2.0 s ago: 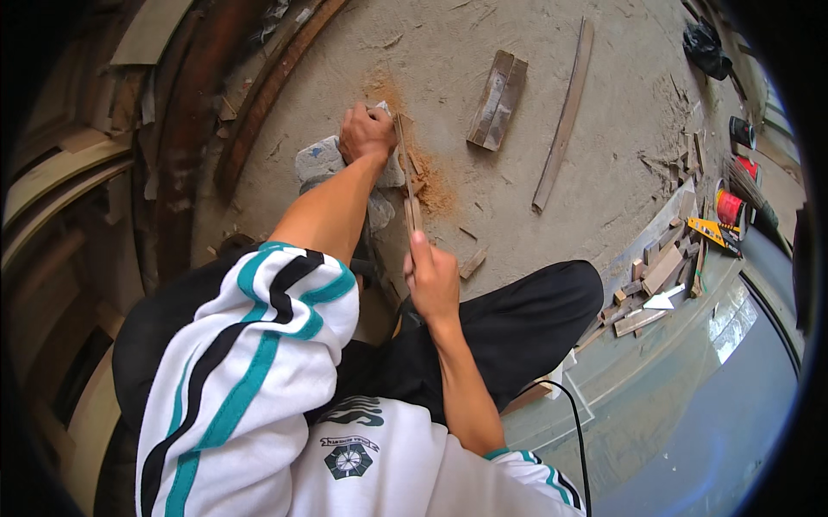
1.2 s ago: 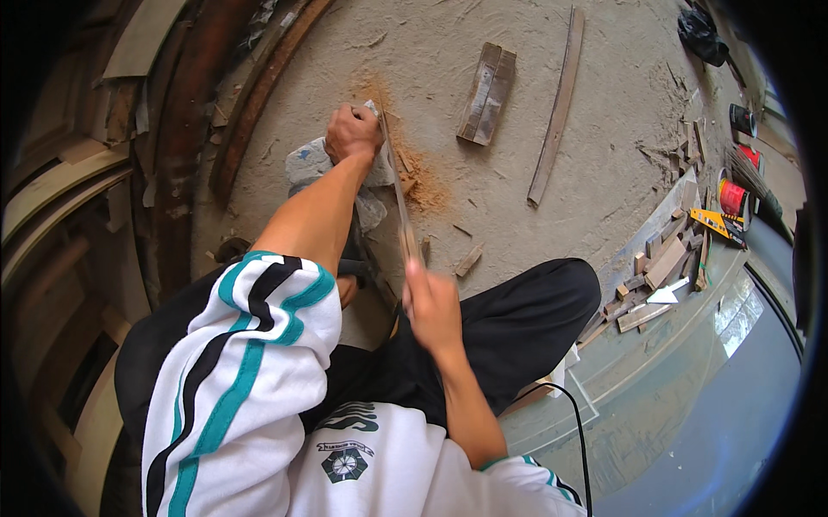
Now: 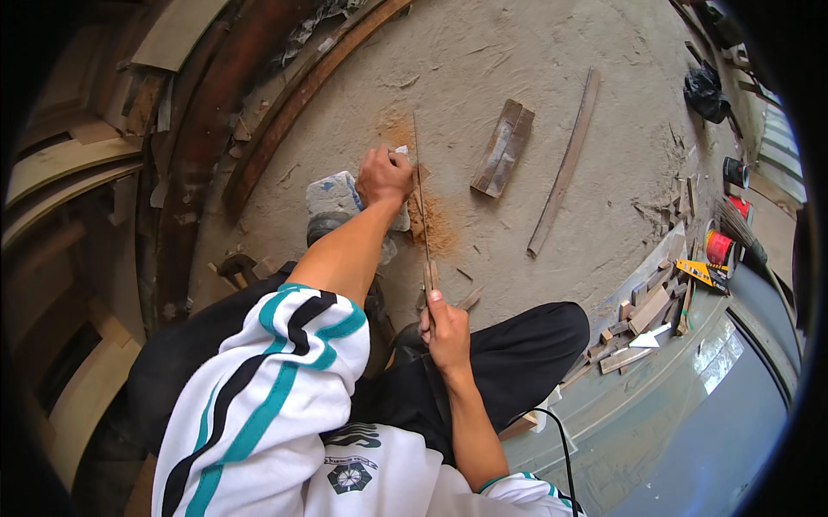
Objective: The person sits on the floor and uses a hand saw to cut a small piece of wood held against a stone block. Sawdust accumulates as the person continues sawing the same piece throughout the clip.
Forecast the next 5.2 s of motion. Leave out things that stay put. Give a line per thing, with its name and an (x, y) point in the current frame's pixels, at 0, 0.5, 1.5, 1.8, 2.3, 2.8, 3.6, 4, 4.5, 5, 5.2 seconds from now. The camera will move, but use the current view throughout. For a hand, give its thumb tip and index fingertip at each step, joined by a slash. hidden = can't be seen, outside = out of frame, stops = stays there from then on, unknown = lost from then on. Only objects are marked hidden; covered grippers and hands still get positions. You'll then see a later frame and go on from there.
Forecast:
hand saw with wooden handle: (424, 230) (426, 226) (421, 223) (421, 249) (428, 247) (424, 233) (431, 279) (427, 259) (428, 272) (428, 271) (422, 221)
small wood piece: (414, 173) (412, 162) (405, 157) (405, 162) (407, 165) (404, 167) (405, 163) stops
left hand: (395, 153)/(392, 155) (402, 136)/(397, 135) (388, 140)/(373, 144) (386, 143)/(378, 148) stops
right hand: (437, 291)/(425, 328) (431, 277)/(418, 309) (433, 274)/(423, 308) (433, 313)/(423, 345) (438, 304)/(428, 340) (433, 286)/(422, 323) (446, 345)/(434, 381) (439, 328)/(428, 365) (441, 331)/(429, 368) (440, 317)/(429, 354) (430, 282)/(420, 321)

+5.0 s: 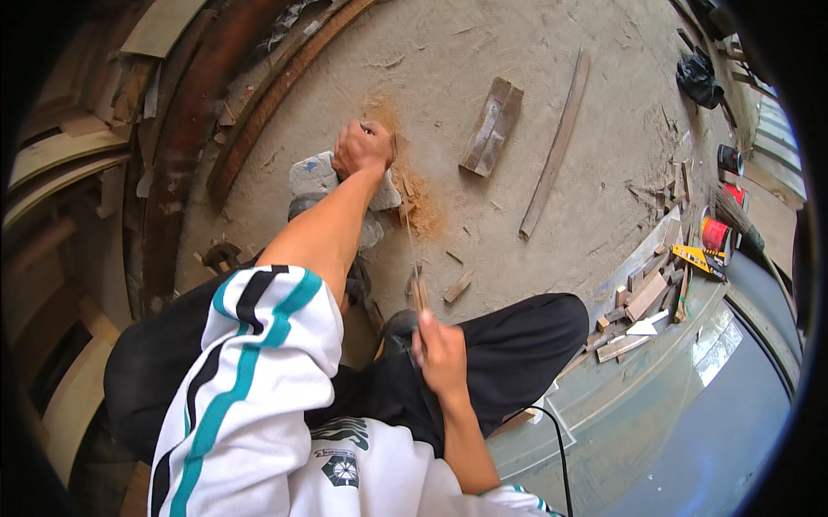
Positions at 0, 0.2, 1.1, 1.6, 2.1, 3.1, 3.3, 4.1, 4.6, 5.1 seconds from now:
hand saw with wooden handle: (413, 251) (406, 199) (407, 220) (411, 246) (408, 222) (405, 190) (410, 233) (404, 211) (411, 236) (413, 235)
right hand: (426, 298)/(416, 339) (415, 262)/(406, 304) (427, 280)/(409, 308) (420, 298)/(411, 330) (416, 267)/(408, 301) (415, 248)/(408, 284) (420, 290)/(412, 325) (414, 269)/(407, 303) (416, 287)/(410, 320) (417, 282)/(410, 314)

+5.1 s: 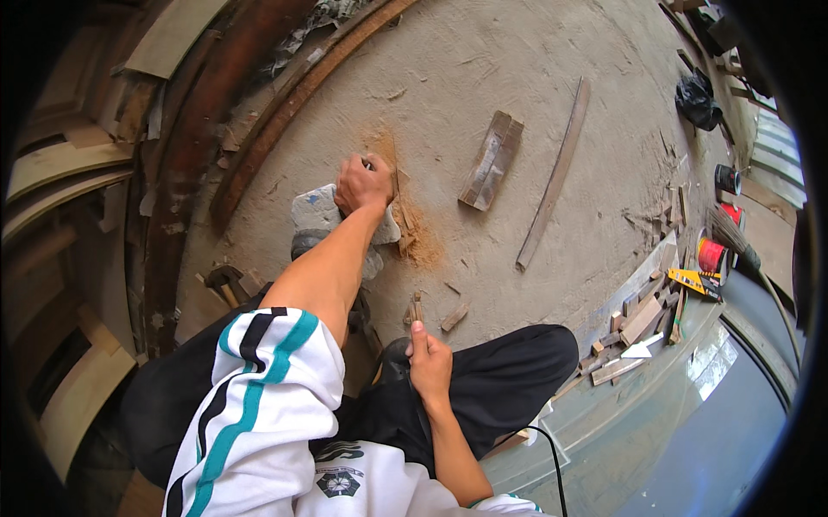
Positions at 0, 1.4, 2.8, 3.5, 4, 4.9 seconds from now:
hand saw with wooden handle: (411, 269) (408, 281) (410, 253) (402, 227) (402, 256) (403, 267)
right hand: (415, 316)/(408, 345) (417, 333)/(409, 363) (410, 294)/(401, 320) (405, 280)/(397, 309) (409, 306)/(399, 334) (408, 319)/(401, 347)

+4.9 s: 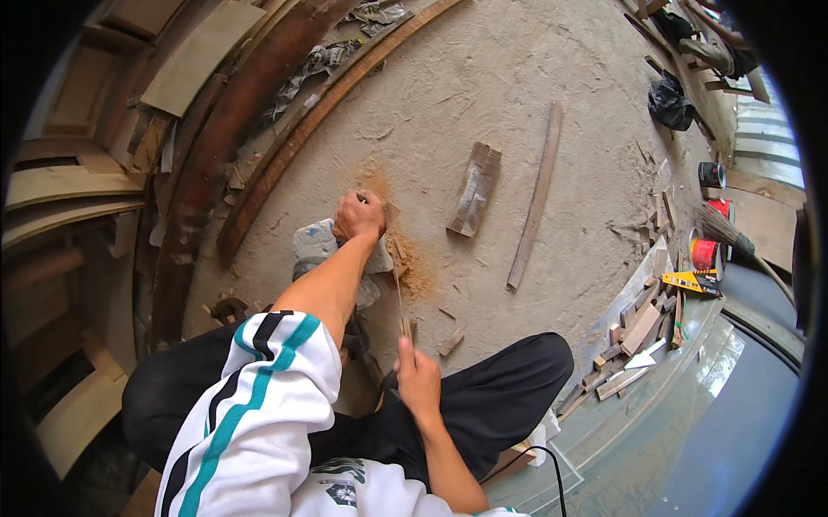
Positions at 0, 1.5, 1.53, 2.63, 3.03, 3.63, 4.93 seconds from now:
hand saw with wooden handle: (399, 292) (401, 289) (401, 281) stops
right hand: (405, 339)/(400, 368) (408, 328)/(402, 360) (408, 323)/(402, 355) (408, 326)/(404, 354) (407, 325)/(400, 356) (407, 319)/(400, 347) (416, 330)/(406, 353)

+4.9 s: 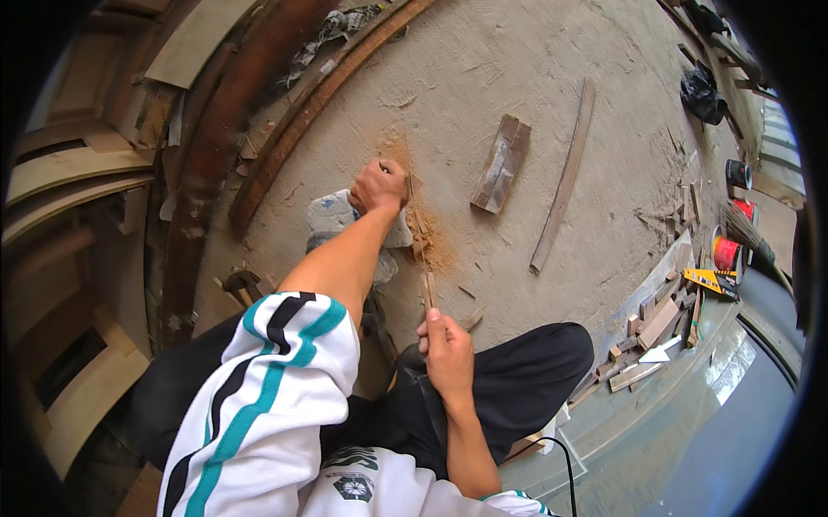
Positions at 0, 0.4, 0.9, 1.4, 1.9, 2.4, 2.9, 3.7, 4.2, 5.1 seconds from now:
hand saw with wooden handle: (424, 256) (423, 238) (432, 246) (538, 284) (504, 274) (478, 272) (440, 281) (432, 275) (437, 282) (434, 265)
small wood piece: (410, 185) (412, 184) (415, 181) (405, 191) (394, 201) (400, 190) (398, 186) (404, 176) (406, 182) (406, 185)
left hand: (385, 160)/(381, 169) (388, 160)/(383, 168) (392, 155)/(384, 160) (404, 159)/(390, 142) (428, 248)/(440, 224) (403, 209)/(387, 187) (401, 206)/(384, 186) (386, 155)/(375, 156) (386, 162)/(381, 169) (384, 168)/(381, 172)
right hand: (434, 311)/(422, 334) (446, 297)/(425, 326) (457, 302)/(428, 330) (543, 342)/(512, 356) (507, 328)/(483, 340) (477, 322)/(463, 334) (443, 328)/(445, 343) (442, 328)/(432, 342) (451, 341)/(442, 359) (454, 321)/(447, 351)

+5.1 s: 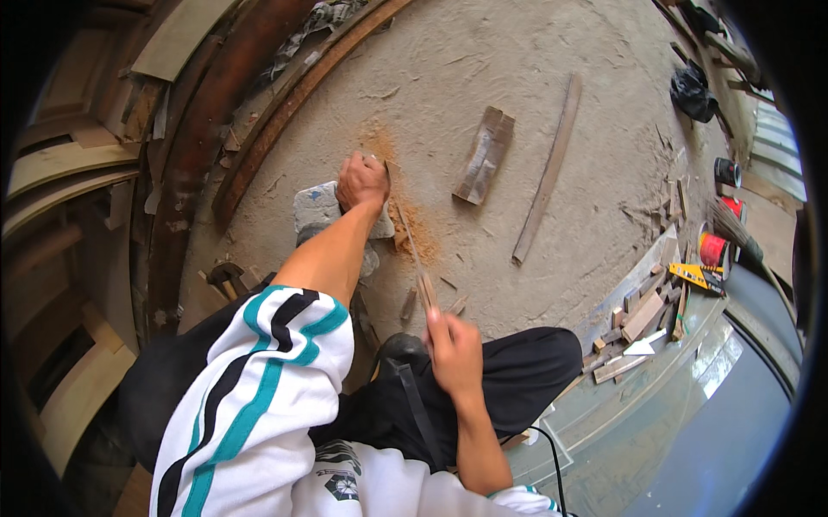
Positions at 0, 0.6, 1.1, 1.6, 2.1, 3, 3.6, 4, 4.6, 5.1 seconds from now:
hand saw with wooden handle: (415, 256) (407, 227) (401, 218) (420, 282) (415, 265) (400, 199) (421, 282) (423, 283) (402, 221) (417, 266)
right hand: (435, 312)/(429, 342) (430, 286)/(426, 319) (420, 277)/(415, 306) (432, 345)/(429, 370) (432, 323)/(428, 355) (419, 261)/(416, 291) (437, 335)/(432, 363) (436, 332)/(432, 358) (417, 269)/(414, 301) (432, 323)/(429, 354)

